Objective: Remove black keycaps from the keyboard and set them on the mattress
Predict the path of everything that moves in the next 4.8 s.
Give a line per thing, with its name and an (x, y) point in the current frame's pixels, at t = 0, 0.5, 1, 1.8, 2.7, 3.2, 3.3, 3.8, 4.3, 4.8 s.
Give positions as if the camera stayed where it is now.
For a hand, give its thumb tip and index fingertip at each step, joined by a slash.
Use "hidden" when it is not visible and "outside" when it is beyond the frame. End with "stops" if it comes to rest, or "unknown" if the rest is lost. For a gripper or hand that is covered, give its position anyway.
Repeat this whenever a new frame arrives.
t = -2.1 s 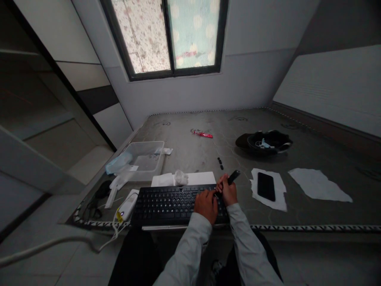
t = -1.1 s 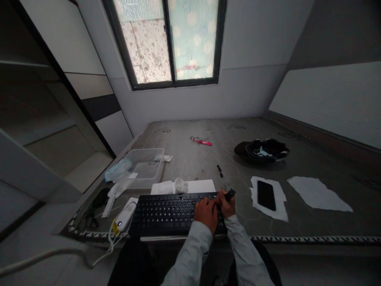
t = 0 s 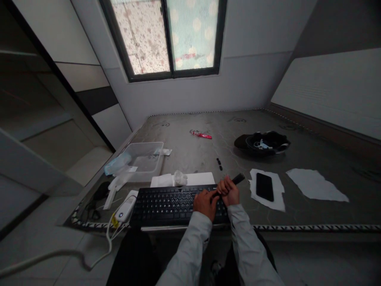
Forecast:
black keycap puller tool: (234, 182) (233, 181) (233, 182) (218, 180) (217, 182) (217, 182) (217, 182) (217, 184) stops
left hand: (217, 197)/(218, 192) (218, 199)/(217, 193) (212, 194)/(212, 191) (202, 192)/(205, 186) (205, 192)/(206, 186) (205, 192)/(205, 189) (206, 193)/(205, 189) (207, 193)/(204, 189) (208, 192)/(205, 184) (208, 192)/(206, 180)
right hand: (228, 175)/(229, 190) (227, 175)/(230, 189) (226, 174)/(229, 188) (209, 182)/(210, 185) (207, 186)/(209, 189) (206, 186)/(208, 189) (206, 186)/(208, 189) (207, 187)/(208, 189) (209, 191)/(212, 192) (209, 191)/(212, 196)

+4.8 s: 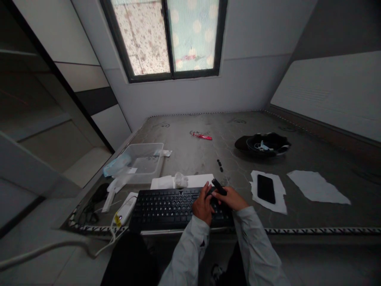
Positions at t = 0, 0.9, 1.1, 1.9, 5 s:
black keycap puller tool: (219, 188) (221, 187) (220, 187) (220, 185) (238, 164)
left hand: (209, 195)/(208, 182) (209, 195)/(209, 183) (209, 195)/(208, 183) (211, 196)/(207, 184) (213, 207)/(218, 204)
right hand: (211, 194)/(214, 198) (213, 193)/(214, 193) (212, 194)/(214, 196) (213, 191)/(214, 191) (230, 156)/(228, 162)

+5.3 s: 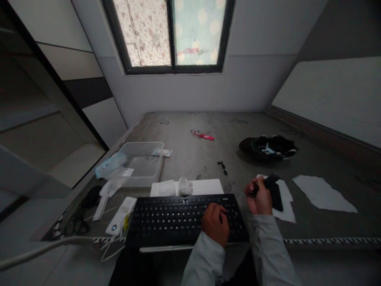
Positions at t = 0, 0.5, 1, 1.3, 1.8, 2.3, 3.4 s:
black keycap puller tool: (266, 183) (264, 200) (254, 197) (249, 194) (247, 194) hidden (262, 212)
left hand: (219, 213)/(226, 214) (225, 214)/(229, 207) (226, 216)/(231, 208) (226, 215)/(231, 209) (228, 215)/(230, 209) (226, 213)/(229, 209) (222, 207)/(225, 205)
right hand: (259, 174)/(254, 182) (258, 194)/(252, 203) (248, 192)/(246, 197) (244, 192)/(241, 197) (242, 192)/(239, 197) unknown

